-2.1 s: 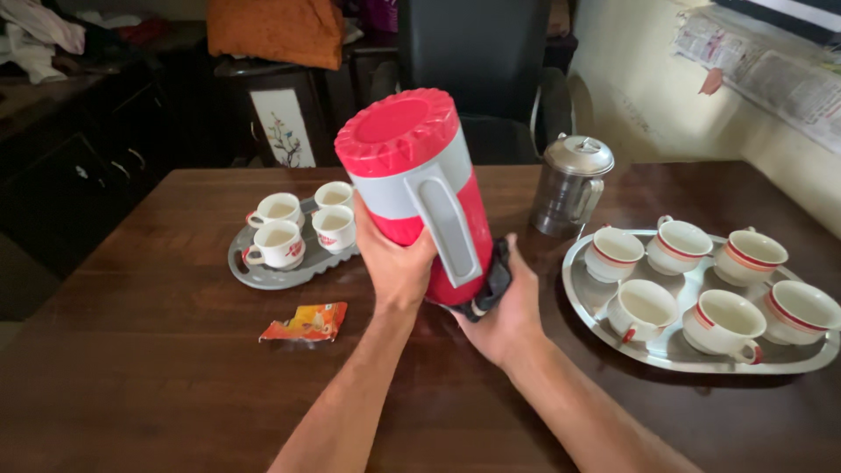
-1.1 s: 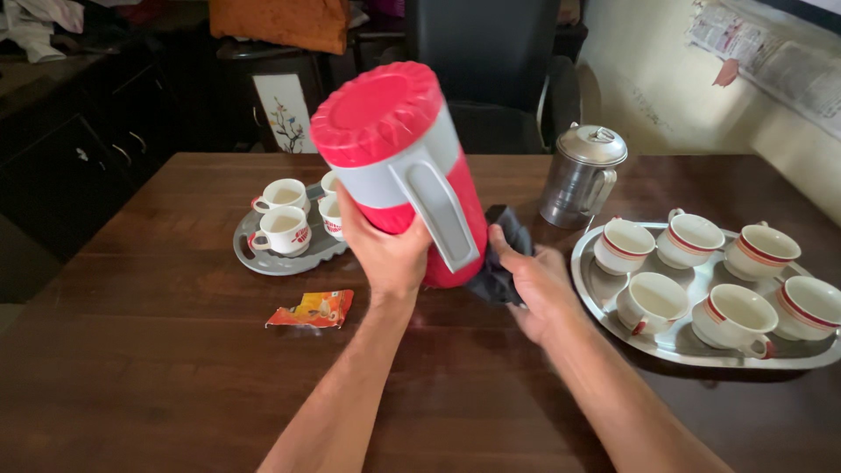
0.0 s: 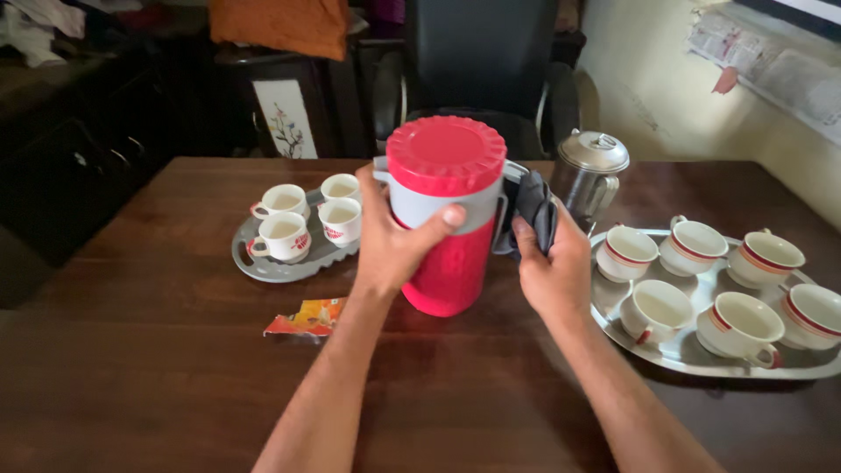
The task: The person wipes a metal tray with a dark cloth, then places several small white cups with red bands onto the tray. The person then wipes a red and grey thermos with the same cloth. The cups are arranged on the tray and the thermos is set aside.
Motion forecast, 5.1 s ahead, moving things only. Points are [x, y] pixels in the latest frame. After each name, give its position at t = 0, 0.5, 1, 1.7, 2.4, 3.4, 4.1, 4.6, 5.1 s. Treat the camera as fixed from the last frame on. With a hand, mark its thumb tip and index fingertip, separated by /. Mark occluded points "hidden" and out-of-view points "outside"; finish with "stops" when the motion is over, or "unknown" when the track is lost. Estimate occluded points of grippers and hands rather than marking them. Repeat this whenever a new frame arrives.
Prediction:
red and grey thermos: [444, 221] [463, 243] [466, 240] [482, 232] [474, 227] [462, 228] stops
dark cloth: [531, 213] [543, 203] [535, 178] [553, 170] [534, 218] [506, 259] [525, 248] [523, 236] [529, 243]
left hand: [456, 214]/[408, 171] [454, 253]/[452, 184] [473, 256]/[460, 181] [504, 283]/[456, 169] [499, 286]/[431, 148] [486, 279]/[431, 146] [484, 276]/[423, 152] [486, 270]/[419, 148] [483, 282]/[422, 149]
right hand: [517, 218]/[521, 194] [523, 219]/[518, 186] [518, 242]/[541, 178] [546, 199]/[562, 144] [508, 236]/[574, 170] [470, 266]/[500, 238] [505, 222]/[522, 224] [509, 204]/[521, 202] [504, 222]/[519, 208]

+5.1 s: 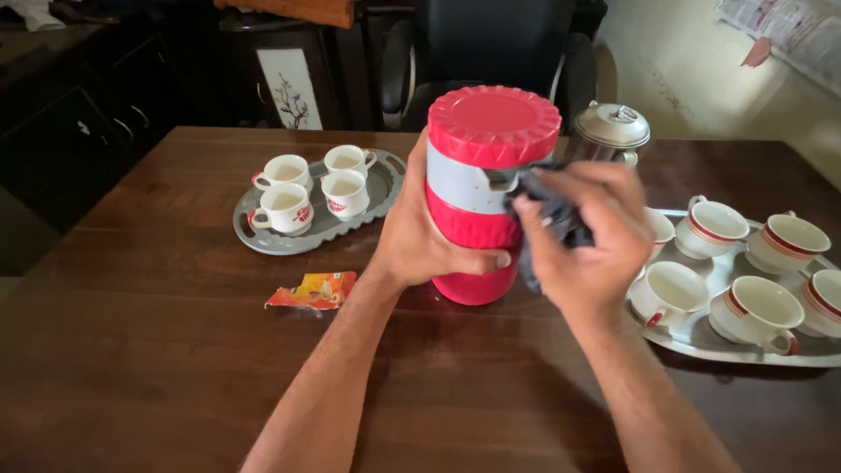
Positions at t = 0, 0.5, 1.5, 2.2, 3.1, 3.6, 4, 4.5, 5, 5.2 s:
red and grey thermos: [482, 202] [485, 203] [500, 207] stops
dark cloth: [552, 221] [608, 179] [622, 214] [555, 247] [500, 288] [490, 347] [548, 292] [567, 287] [521, 367] [506, 326]
left hand: [500, 262]/[434, 117] [497, 266]/[451, 122] [450, 194]/[403, 97] [450, 222]/[445, 190] [397, 236]/[460, 179] [552, 279]/[591, 175] [507, 247]/[520, 219] [472, 187]/[466, 195] [436, 254]/[430, 242] [410, 242]/[405, 225]
right hand: [525, 197]/[543, 182] [598, 158]/[620, 142] [715, 174]/[676, 121] [551, 251]/[585, 167] [600, 235]/[635, 189] [573, 224]/[607, 174] [585, 245]/[599, 192] [670, 241]/[675, 190] [624, 271]/[621, 239] [611, 256]/[603, 225]

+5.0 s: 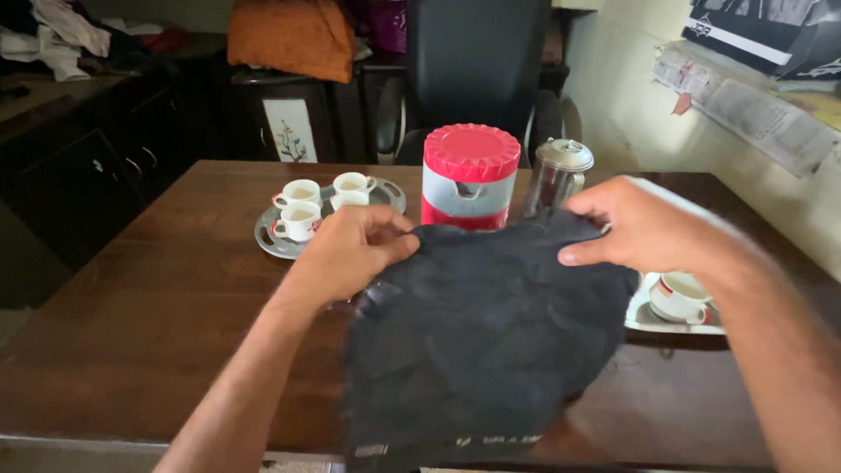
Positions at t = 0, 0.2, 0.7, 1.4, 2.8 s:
dark cloth: [480, 335] [470, 305] [458, 334] [479, 341] [406, 341]
left hand: [413, 242]/[410, 234] [395, 236]/[392, 224] [369, 313]/[389, 298] [446, 353]/[447, 317] [378, 326]/[359, 283]
right hand: [560, 259]/[560, 237] [553, 250]/[547, 227] [548, 346]/[529, 319] [541, 328]/[537, 302] [445, 336]/[470, 303]

